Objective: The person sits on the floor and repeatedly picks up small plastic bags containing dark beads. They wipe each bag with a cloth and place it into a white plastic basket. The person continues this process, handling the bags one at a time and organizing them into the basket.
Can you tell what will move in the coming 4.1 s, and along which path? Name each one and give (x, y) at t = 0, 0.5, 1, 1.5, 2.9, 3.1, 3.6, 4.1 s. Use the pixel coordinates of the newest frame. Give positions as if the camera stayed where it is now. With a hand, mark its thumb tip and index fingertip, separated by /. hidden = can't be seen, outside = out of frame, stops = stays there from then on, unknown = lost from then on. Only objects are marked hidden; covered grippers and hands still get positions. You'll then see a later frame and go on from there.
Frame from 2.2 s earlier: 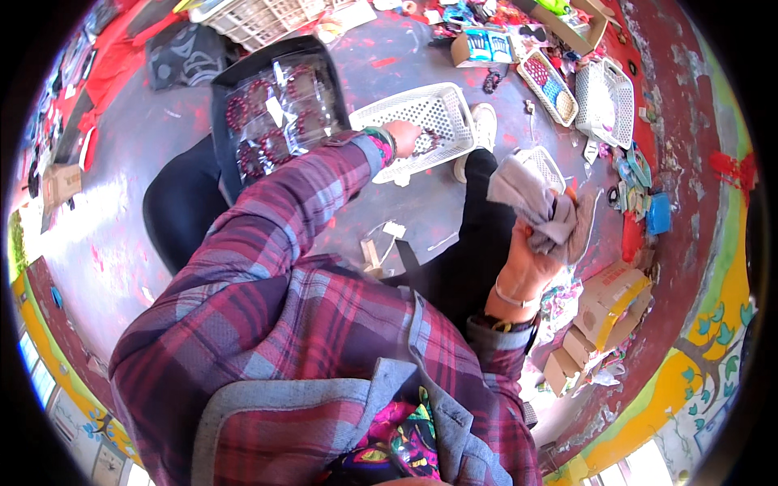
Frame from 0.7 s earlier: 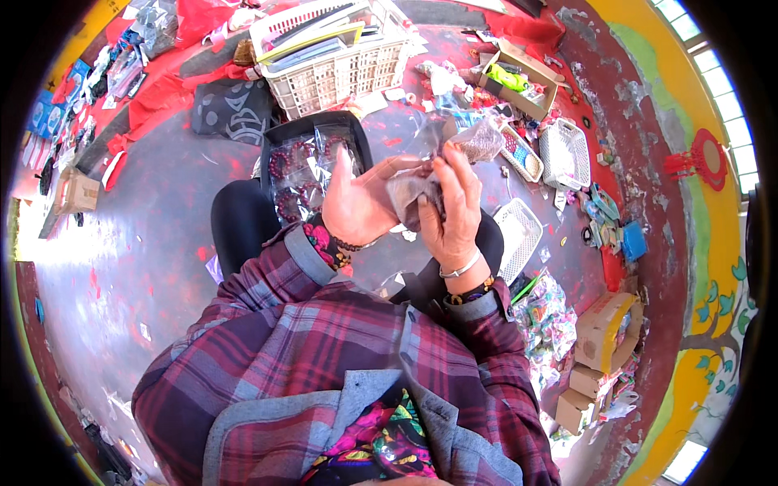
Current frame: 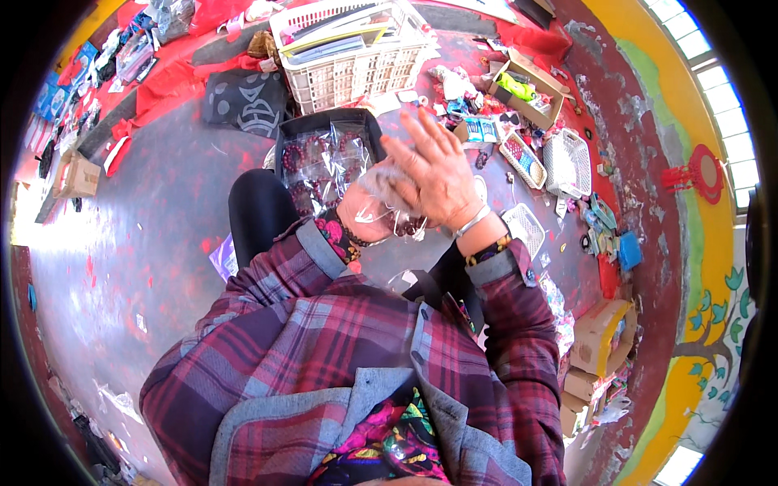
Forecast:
grey cloth: (387, 185) (460, 157) (486, 205) (508, 189) (462, 173) (457, 174) (461, 177) (524, 204)
clear bag with dark bead bracelet: (401, 216) (390, 184) (391, 197) (382, 202) (309, 143) (285, 168) (308, 161) hidden
left hand: (389, 159)/(426, 159) (383, 154)/(409, 151) (389, 164)/(398, 172) (386, 165)/(400, 172) (316, 143)/(321, 133) (281, 172)/(283, 165) (337, 184)/(303, 170) (418, 210)/(418, 210)
right hand: (393, 177)/(390, 141) (461, 143)/(466, 135) (501, 183)/(484, 174) (529, 174)/(522, 153) (467, 172)/(472, 161) (458, 173)/(462, 160) (465, 174)/(466, 162) (550, 198)/(532, 187)

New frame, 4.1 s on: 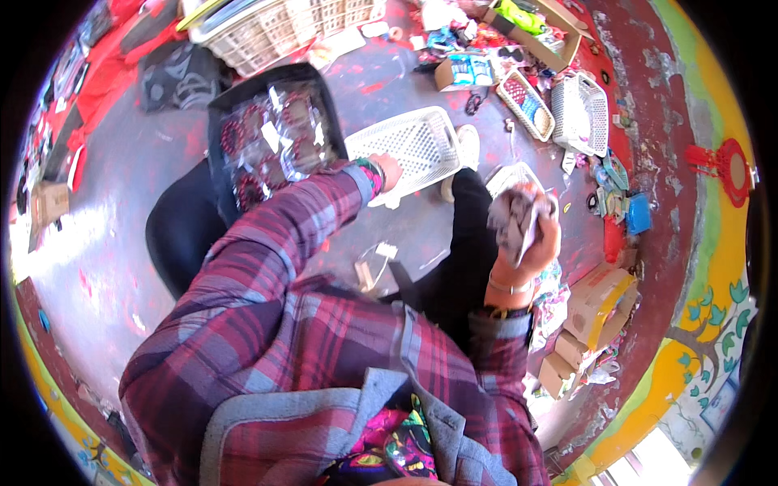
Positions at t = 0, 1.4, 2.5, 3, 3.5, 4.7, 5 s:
grey cloth: (517, 219) (339, 242) (428, 292) (402, 283) (406, 300) (429, 167) (423, 164)
dark red bead bracelet: hidden (344, 370) (374, 451) (355, 383) (348, 393) (302, 230) (301, 219)
left hand: (389, 178)/(389, 176) (340, 292)/(365, 286) (352, 350)/(380, 356) (337, 293)/(363, 302) (353, 356)/(373, 320) (285, 189)/(298, 182) (290, 197)/(295, 191)
right hand: (556, 216)/(533, 193) (334, 300)/(340, 250) (388, 355)/(398, 305) (399, 319)/(396, 290) (393, 342)/(388, 321) (454, 159)/(450, 155) (481, 196)/(488, 193)

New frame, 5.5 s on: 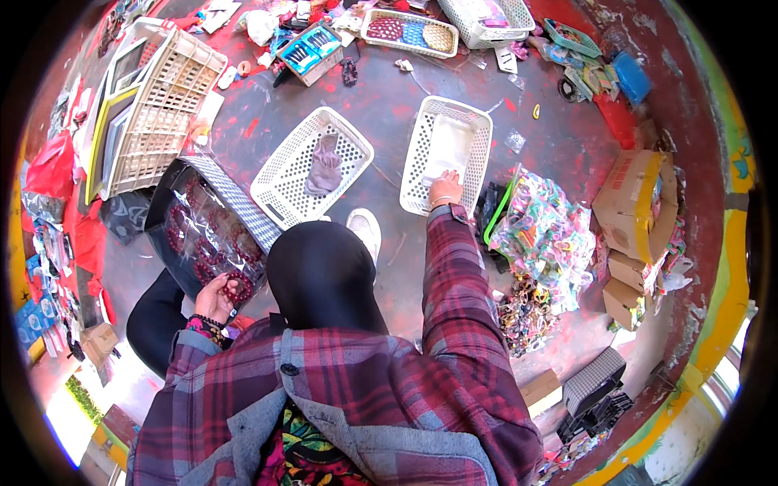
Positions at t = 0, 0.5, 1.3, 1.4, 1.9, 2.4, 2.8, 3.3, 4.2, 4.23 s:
empty clear plastic bag: (447, 148) (447, 148) (447, 148) (447, 148) (447, 148) (447, 148) (447, 148) (439, 171) (418, 216) (418, 218)
left hand: (223, 277)/(228, 272) (234, 270)/(241, 264) (236, 271)/(242, 265) (237, 272)/(243, 265) (231, 276)/(237, 267) (235, 275)/(240, 266) (236, 271)/(243, 264) (235, 275)/(240, 272) (231, 280)/(237, 279) (230, 281)/(237, 279)
right hand: (442, 180)/(449, 170) (436, 181)/(436, 181) (435, 192)/(440, 192) (437, 199)/(440, 198) (434, 192)/(437, 186) (416, 189)/(426, 180) (429, 184)/(429, 186) (434, 198)/(436, 199) (406, 246)/(412, 246) (407, 249)/(412, 249)

